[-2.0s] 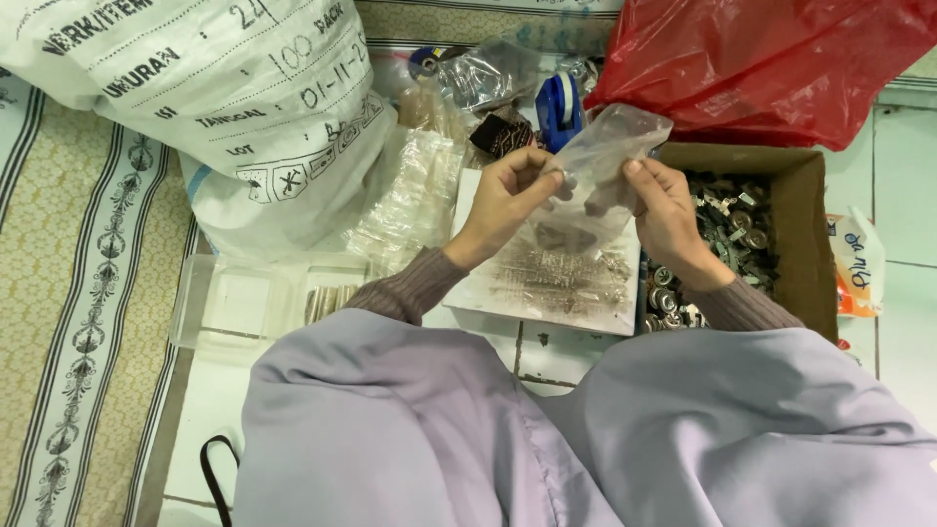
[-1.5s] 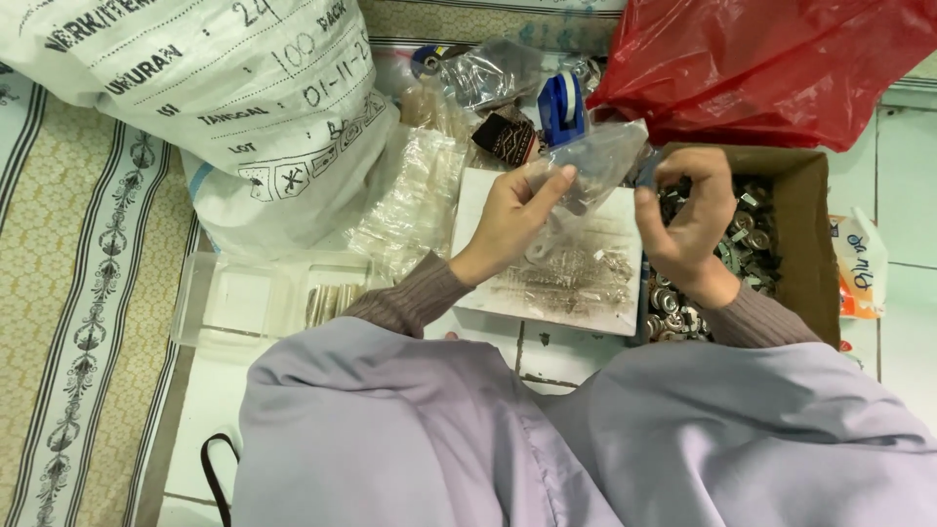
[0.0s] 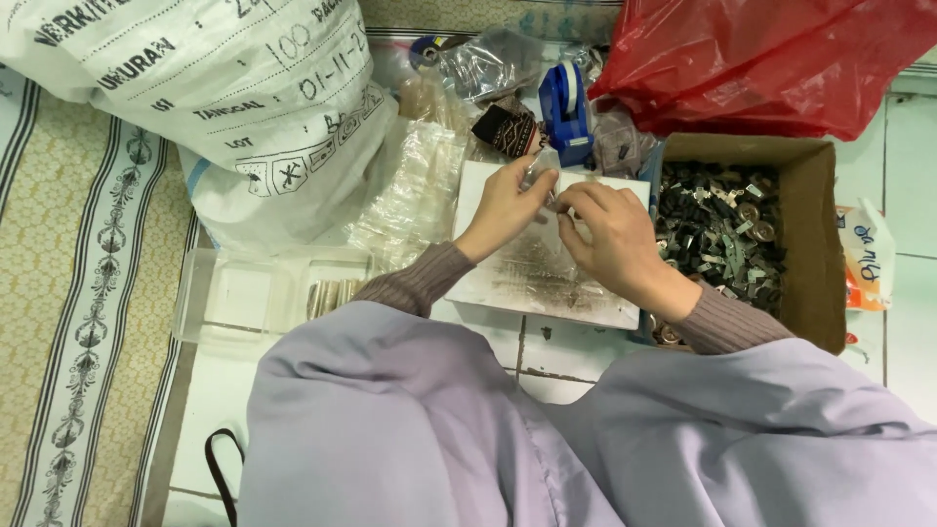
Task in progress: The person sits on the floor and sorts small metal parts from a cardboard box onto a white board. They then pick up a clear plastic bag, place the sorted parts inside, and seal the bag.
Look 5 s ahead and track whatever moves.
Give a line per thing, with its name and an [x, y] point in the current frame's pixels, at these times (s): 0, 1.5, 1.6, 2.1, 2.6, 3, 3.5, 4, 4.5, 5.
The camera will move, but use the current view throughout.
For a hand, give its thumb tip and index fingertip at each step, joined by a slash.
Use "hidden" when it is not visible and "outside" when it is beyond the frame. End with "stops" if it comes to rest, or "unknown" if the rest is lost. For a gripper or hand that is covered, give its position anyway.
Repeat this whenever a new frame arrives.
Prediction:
clear plastic bag with round metal parts: [548, 205] [521, 193] [519, 202] [540, 198] [558, 184] [563, 216] [546, 208] [551, 209] [547, 208] [546, 221]
left hand: [560, 173]/[558, 189] [561, 174]/[546, 170] [557, 186]/[544, 169] [500, 182]/[509, 146] [535, 177]/[545, 126] [542, 185]/[560, 173] [538, 174]/[536, 165] [540, 176]/[538, 162] [530, 178]/[527, 167] [572, 182]/[572, 171]
right hand: [563, 213]/[561, 207] [550, 204]/[535, 174] [543, 194]/[533, 190] [568, 207]/[571, 207] [593, 189]/[583, 180] [606, 200]/[597, 199] [580, 178]/[582, 159] [594, 163]/[591, 154] [584, 175]/[589, 155] [557, 192]/[552, 188]

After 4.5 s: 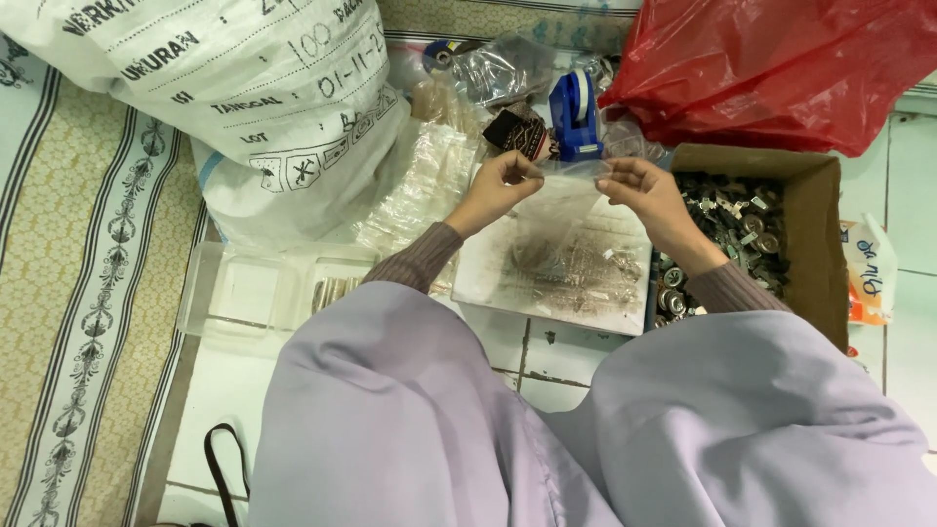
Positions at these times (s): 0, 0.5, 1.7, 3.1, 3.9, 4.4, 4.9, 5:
clear plastic bag with round metal parts: [558, 215] [558, 228] [558, 212] [552, 180] [638, 113] [621, 109] [568, 118] [564, 116]
left hand: [542, 185]/[539, 174] [585, 190]/[585, 179] [542, 178]/[548, 165] [521, 114]/[509, 103] [549, 198]/[546, 185] [549, 199]/[547, 184] [574, 228]/[555, 210] [577, 229]/[557, 215]
right hand: [597, 183]/[601, 164] [570, 199]/[565, 195] [596, 175]/[599, 174] [529, 256]/[531, 228] [577, 189]/[570, 182] [568, 185]/[572, 184] [560, 194]/[576, 192] [560, 195]/[576, 191]

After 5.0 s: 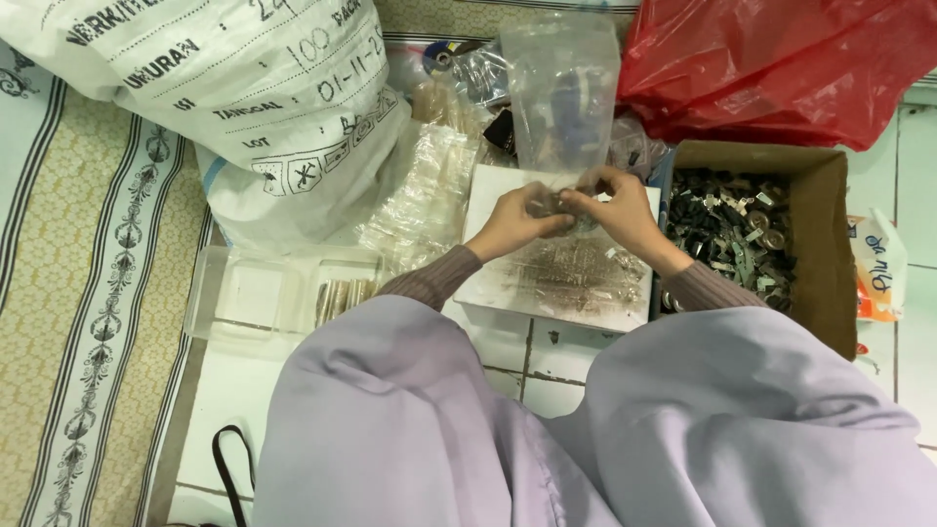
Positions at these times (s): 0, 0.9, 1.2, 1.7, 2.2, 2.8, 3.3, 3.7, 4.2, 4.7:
clear plastic bag with round metal parts: [564, 114] [514, 139] [524, 156] [515, 113] [510, 121] [503, 143] [524, 120] [650, 103] [679, 95] [680, 96]
left hand: [579, 227]/[559, 213] [568, 177]/[544, 158] [563, 200]/[552, 188] [557, 176]/[551, 178] [553, 165]/[551, 165] [571, 190]/[561, 184] [570, 179]/[571, 167] [559, 186]/[560, 185] [577, 198]/[567, 170] [570, 193]/[562, 176]
right hand: [561, 193]/[578, 189] [596, 175]/[600, 162] [596, 181]/[596, 170] [568, 202]/[567, 166] [573, 192]/[584, 152] [577, 195]/[594, 151] [589, 187]/[585, 173] [592, 189]/[607, 158] [595, 176]/[594, 179] [612, 166]/[612, 177]

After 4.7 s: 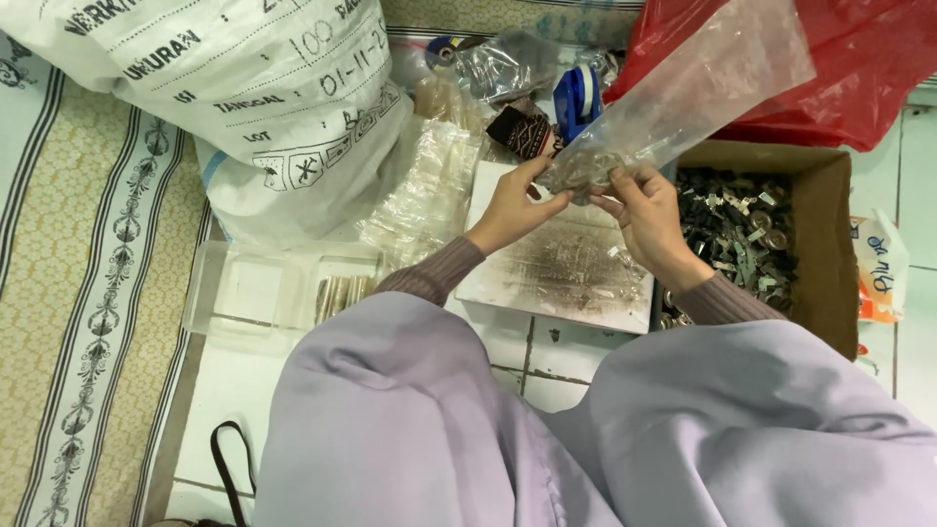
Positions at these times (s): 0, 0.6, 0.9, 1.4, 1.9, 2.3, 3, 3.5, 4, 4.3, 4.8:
clear plastic bag with round metal parts: [685, 97] [660, 80] [655, 79] [624, 84] [640, 92] [672, 81] [683, 100] [656, 143] [617, 147] [670, 123] [644, 154]
left hand: [572, 193]/[565, 175] [569, 186]/[561, 182] [573, 187]/[565, 151] [571, 177]/[577, 172] [573, 174]/[571, 160] [564, 161]/[558, 165] [564, 174]/[558, 172] [547, 181]/[540, 164] [537, 189]/[529, 173] [566, 162]/[581, 187] [589, 204]/[601, 168]
right hand: [616, 167]/[615, 177] [620, 155]/[618, 155] [618, 160]/[615, 159] [610, 160]/[617, 166] [603, 162]/[611, 170] [596, 168]/[595, 174] [599, 177]/[600, 184] [717, 147]/[742, 91] [693, 134]/[699, 125] [785, 63]/[786, 55] [700, 136]/[694, 128]

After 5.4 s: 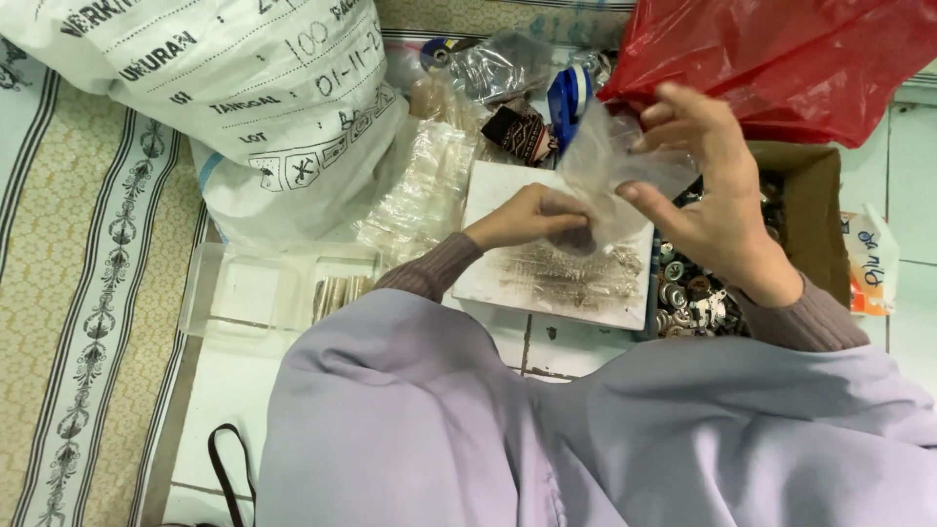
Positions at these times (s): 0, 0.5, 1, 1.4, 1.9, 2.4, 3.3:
clear plastic bag with round metal parts: [615, 173] [546, 81] [554, 114] [601, 77] [602, 71] [709, 88] [577, 159]
left hand: [583, 224]/[595, 219] [573, 164]/[576, 146] [574, 154]/[583, 144] [588, 159]/[584, 136] [594, 155]/[584, 148] [591, 172]/[601, 145] [556, 229]/[547, 225]
right hand: [618, 184]/[669, 90] [602, 173]/[581, 177] [636, 151]/[610, 146] [608, 188]/[593, 175] [616, 179]/[608, 163] [593, 200]/[576, 168] [577, 213]/[562, 216]

